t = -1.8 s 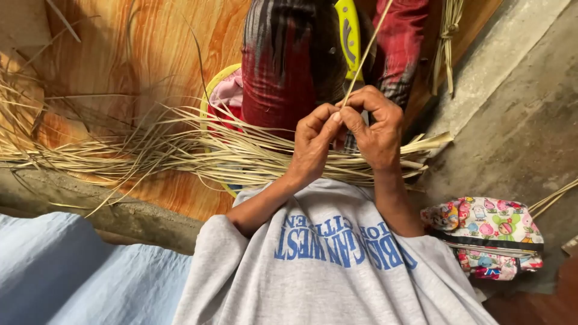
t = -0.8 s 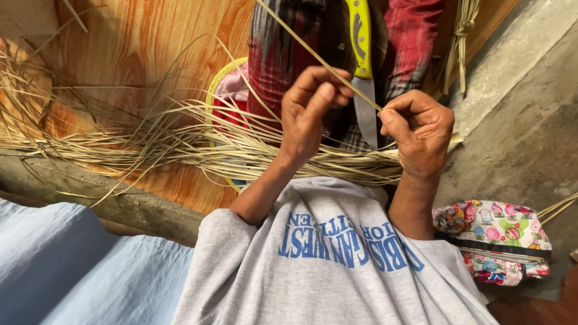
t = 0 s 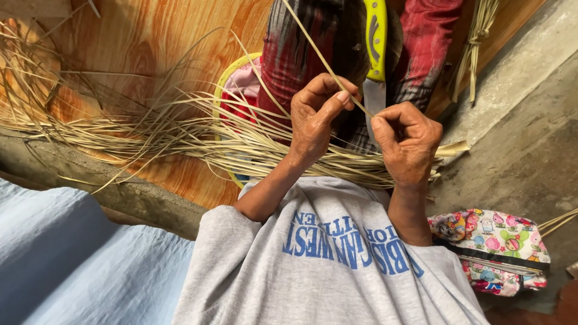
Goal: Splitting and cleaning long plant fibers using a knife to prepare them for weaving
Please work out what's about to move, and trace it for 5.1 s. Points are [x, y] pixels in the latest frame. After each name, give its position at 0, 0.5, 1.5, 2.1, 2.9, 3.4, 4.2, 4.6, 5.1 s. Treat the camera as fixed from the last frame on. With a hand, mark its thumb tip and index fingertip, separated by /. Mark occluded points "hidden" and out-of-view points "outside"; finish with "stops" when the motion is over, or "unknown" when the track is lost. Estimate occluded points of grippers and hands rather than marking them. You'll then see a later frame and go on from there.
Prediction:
long thin plant fiber strip: [332, 72] [328, 76] [340, 75] [336, 85] [365, 76] [357, 65] [355, 65] [351, 65] [343, 75]
left hand: [347, 93]/[352, 87] [346, 102]/[351, 100] [344, 84]/[344, 84] [334, 60]/[332, 62] [354, 67]/[356, 58] [375, 82]/[374, 76] [371, 89]/[372, 92] [368, 91]/[366, 95] [350, 94]/[352, 99]
right hand: [374, 116]/[374, 124] [357, 114]/[355, 129] [346, 145]/[347, 158] [340, 176]/[344, 183] [446, 147]/[447, 122] [388, 85]/[388, 93] [378, 95]/[380, 102] [370, 96]/[373, 107] [347, 108]/[352, 121]

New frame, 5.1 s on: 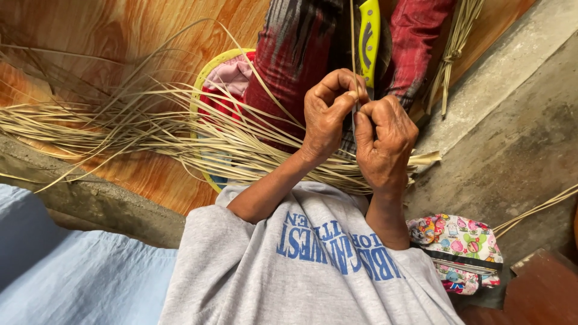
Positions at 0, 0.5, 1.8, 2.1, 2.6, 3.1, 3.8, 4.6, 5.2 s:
knife with yellow-green handle: [368, 70] [368, 70] [368, 70] [373, 66] [408, 104] [474, 121] [392, 47] [469, 19] [479, 27]
long thin plant fiber strip: [354, 72] [422, 122] [377, 43] [385, 67] [372, 51] [384, 73] [414, 43] [319, 69] [340, 151]
left hand: [356, 92]/[358, 98] [368, 85]/[380, 82] [351, 54]/[347, 63] [354, 78]/[352, 76] [339, 70]/[333, 72] [345, 85]/[335, 84] [323, 104]/[310, 114] [122, 134]/[115, 155] outside
right hand: [358, 106]/[359, 119] [439, 99]/[444, 101] [523, 110]/[519, 107] [348, 100]/[380, 70] [388, 130]/[390, 121] [421, 126]/[388, 112] [327, 63]/[336, 66] [446, 8]/[480, 10] [437, 28]/[460, 40]

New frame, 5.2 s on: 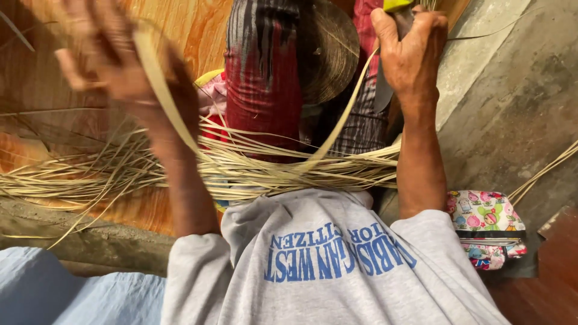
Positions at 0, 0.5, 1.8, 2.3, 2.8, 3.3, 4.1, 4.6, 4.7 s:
knife with yellow-green handle: [397, 14] [400, 15] [317, 39] outside [505, 7] [339, 67] [331, 76] stops
long thin plant fiber strip: [312, 161] [324, 45] [315, 94] [349, 84] [325, 142] [242, 121] [285, 69] [282, 81] [280, 78]
left hand: [141, 36]/outside [29, 173]/[30, 184] [306, 122]/[302, 132] [291, 179]/[285, 190] [215, 244]/[215, 257] [239, 117]/[246, 109] [305, 96]/[307, 87] [310, 106]/[308, 96] [311, 107]/[310, 99]
right hand: [375, 17]/[405, 21] [387, 8]/outside [308, 45]/[320, 51] outside outside [335, 89]/[351, 72] [317, 115]/[314, 120] [316, 109]/[317, 117] [318, 107]/[318, 116]

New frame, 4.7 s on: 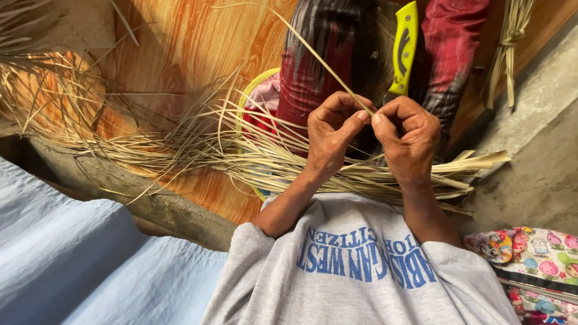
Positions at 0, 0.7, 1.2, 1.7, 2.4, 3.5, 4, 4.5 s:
long thin plant fiber strip: [341, 83] [326, 86] [319, 81] [306, 83] [296, 97] [271, 97] [260, 99] [384, 105]
left hand: [368, 114]/[368, 107] [346, 108]/[349, 109] [331, 103]/[334, 105] [311, 88]/[311, 90] [277, 60]/[276, 59] outside unknown
right hand: [376, 115]/[374, 124] [355, 120]/[355, 129] [341, 119]/[341, 132] [325, 132]/[327, 146] [324, 156]/[327, 164] [339, 185]/[342, 189] [362, 181]/[364, 185] [396, 134]/[394, 136]

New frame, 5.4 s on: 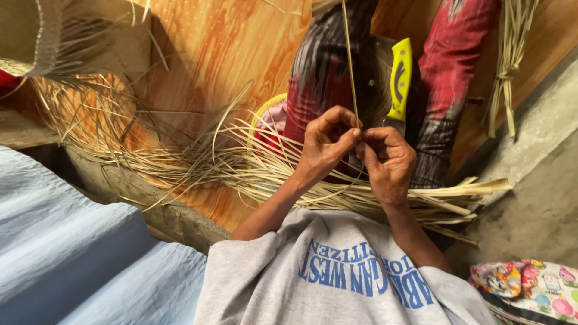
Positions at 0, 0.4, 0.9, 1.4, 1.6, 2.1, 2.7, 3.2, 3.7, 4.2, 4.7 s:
long thin plant fiber strip: [354, 97] [354, 89] [333, 80] [349, 81] [347, 82] [353, 81] [332, 86] [335, 87] [325, 89] [326, 81] [325, 87]
left hand: [361, 133]/[359, 132] [358, 126]/[355, 125] [348, 128]/[345, 131] [352, 130]/[350, 136] [353, 131]/[351, 137] [354, 130]/[353, 136] [359, 144]/[354, 145] [356, 140]/[355, 147] [355, 139]/[355, 143] [342, 126]/[344, 139] [337, 118]/[339, 127]
right hand: [359, 143]/[361, 142] [361, 137]/[358, 143] [349, 145]/[352, 153] [347, 145]/[349, 156] [350, 144]/[353, 154] [355, 142]/[354, 151] [357, 145]/[358, 159] [360, 146]/[360, 162] [356, 144]/[356, 160] [343, 141]/[347, 156] [333, 139]/[339, 151]

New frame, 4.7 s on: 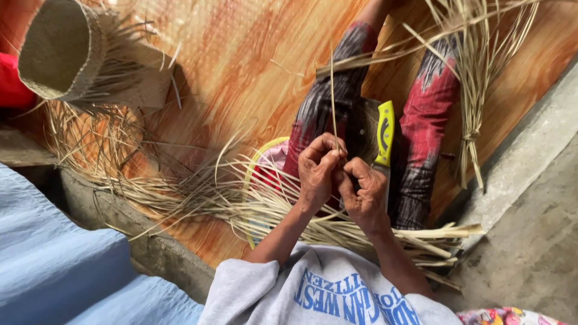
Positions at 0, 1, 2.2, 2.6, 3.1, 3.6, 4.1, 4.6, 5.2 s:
long thin plant fiber strip: [335, 126] [333, 128] [392, 133] [382, 121] [385, 138] [382, 134] [385, 136] [389, 136] [390, 141]
left hand: [343, 152]/[343, 160] [334, 144]/[335, 151] [342, 158]/[342, 163] [344, 151]/[340, 153] [349, 155]/[347, 156] [352, 164]/[352, 160] [352, 170]/[347, 170] [351, 177]/[349, 179] [336, 194]/[335, 194]
right hand: [338, 169]/[343, 180] [349, 168]/[343, 175] [389, 135]/[386, 138] [351, 150]/[354, 151] [354, 156]/[354, 156] [359, 160]/[356, 160] [365, 159]/[361, 160] [379, 147]/[379, 147] [414, 119]/[414, 120]

